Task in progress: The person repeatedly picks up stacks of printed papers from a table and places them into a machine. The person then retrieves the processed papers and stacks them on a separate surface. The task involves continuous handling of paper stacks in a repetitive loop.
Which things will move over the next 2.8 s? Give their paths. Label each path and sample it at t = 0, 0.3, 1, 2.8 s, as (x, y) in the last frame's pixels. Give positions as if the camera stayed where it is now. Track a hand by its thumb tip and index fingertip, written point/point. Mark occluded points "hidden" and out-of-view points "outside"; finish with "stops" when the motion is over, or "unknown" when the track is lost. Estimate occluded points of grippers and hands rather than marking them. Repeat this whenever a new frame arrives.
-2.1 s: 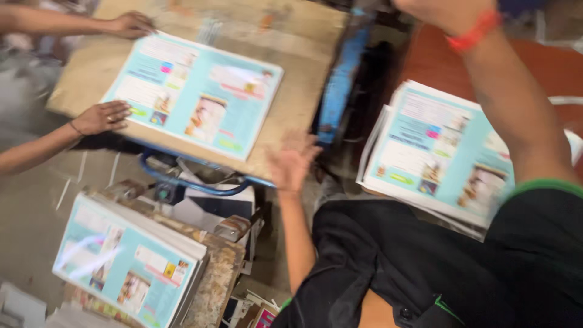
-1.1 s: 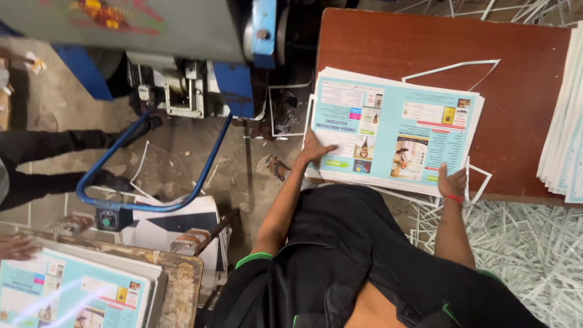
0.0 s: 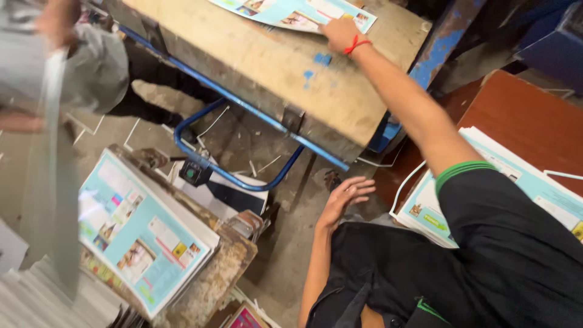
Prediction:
light blue printed sheet: (291, 7) (372, 85) (529, 236) (507, 215)
left hand: (352, 187)/(363, 178) (329, 167)/(343, 149) (392, 193)/(389, 182) (308, 162)/(342, 146)

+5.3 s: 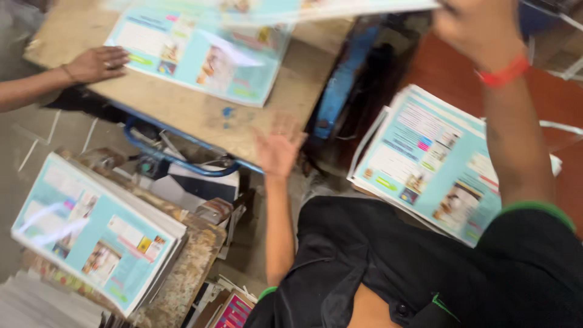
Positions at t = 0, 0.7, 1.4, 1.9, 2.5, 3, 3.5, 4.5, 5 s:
light blue printed sheet: (291, 7) (469, 178) (449, 162) (449, 162) (449, 162) hidden hidden hidden hidden
light blue printed sheet: (199, 50) hidden hidden hidden (331, 42) (469, 180) (471, 183) (439, 136) (439, 136)
light blue printed sheet: (94, 232) (94, 232) (94, 232) (94, 232) (94, 232) hidden hidden outside (379, 81)
left hand: (252, 127)/(279, 108) (360, 149)/(357, 147) (331, 149)/(333, 148) (307, 153)/(317, 161) (249, 125)/(274, 103) (376, 155)/(373, 140) (394, 154)/(375, 135) (304, 154)/(314, 146) (250, 130)/(281, 106)
right hand: (449, 12)/(437, 5) (504, 237)/(518, 220) (501, 141)/(522, 124) unknown

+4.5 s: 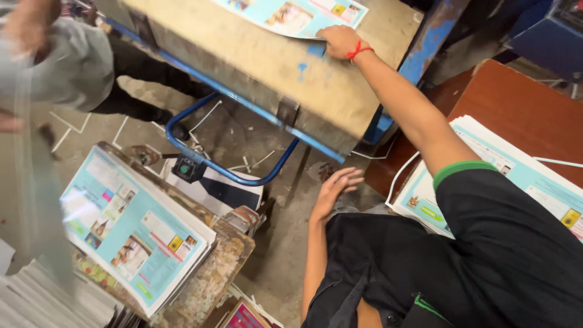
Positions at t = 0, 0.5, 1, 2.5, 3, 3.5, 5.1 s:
light blue printed sheet: (287, 11) (436, 116) (508, 212) (499, 197) (499, 197) hidden hidden
light blue printed sheet: (36, 182) (36, 182) hidden (293, 5) (515, 132) (549, 233) (502, 201)
left hand: (345, 179)/(354, 170) (295, 152)/(327, 130) (419, 165)/(420, 151) (359, 174)/(368, 164) (294, 163)/(324, 141) (394, 186)/(388, 182) (363, 163)/(377, 154)
right hand: (329, 42)/(319, 31) outside (529, 284)/(530, 268) (330, 28)/(327, 23) outside (540, 289)/(531, 278) unknown

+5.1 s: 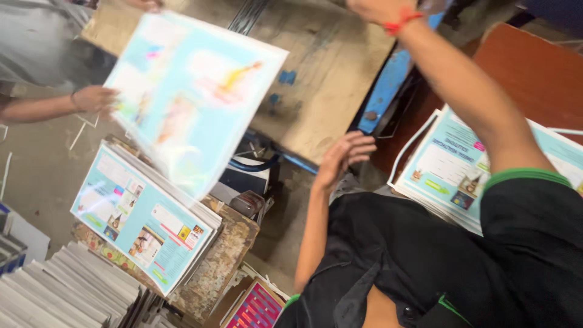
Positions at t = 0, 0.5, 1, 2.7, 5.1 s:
light blue printed sheet: hidden (499, 158) (508, 178) (504, 182) hidden
light blue printed sheet: (191, 96) (191, 96) hidden (358, 61) (460, 188)
left hand: (344, 144)/(360, 134) (373, 151)/(370, 136) (389, 125)/(387, 123) (281, 144)/(309, 121) (349, 164)/(358, 155)

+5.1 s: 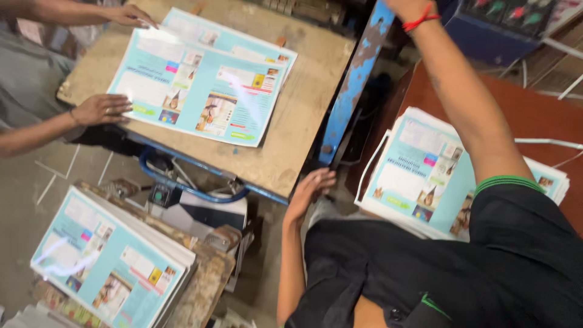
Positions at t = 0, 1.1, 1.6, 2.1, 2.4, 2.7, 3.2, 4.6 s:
light blue printed sheet: (232, 46) (255, 11) (364, 82) (494, 165) (478, 207) (471, 204) (473, 204) (455, 199)
left hand: (318, 178)/(327, 171) (273, 228)/(280, 220) (263, 199)/(272, 192) (321, 146)/(339, 133) (388, 181)/(384, 170) (398, 182)/(376, 167) (402, 193)/(373, 164) (388, 193)/(377, 185)

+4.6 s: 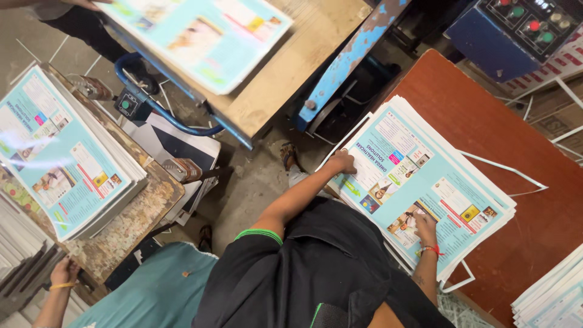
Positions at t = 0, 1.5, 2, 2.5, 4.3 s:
light blue printed sheet: (191, 27) hidden outside hidden (367, 159)
left hand: (355, 172)/(349, 163) (244, 140)/(252, 143) (256, 120)/(267, 123) (237, 68)/(266, 61) (267, 142)/(271, 142)
right hand: (413, 207)/(412, 213) (398, 96)/(400, 101) outside unknown

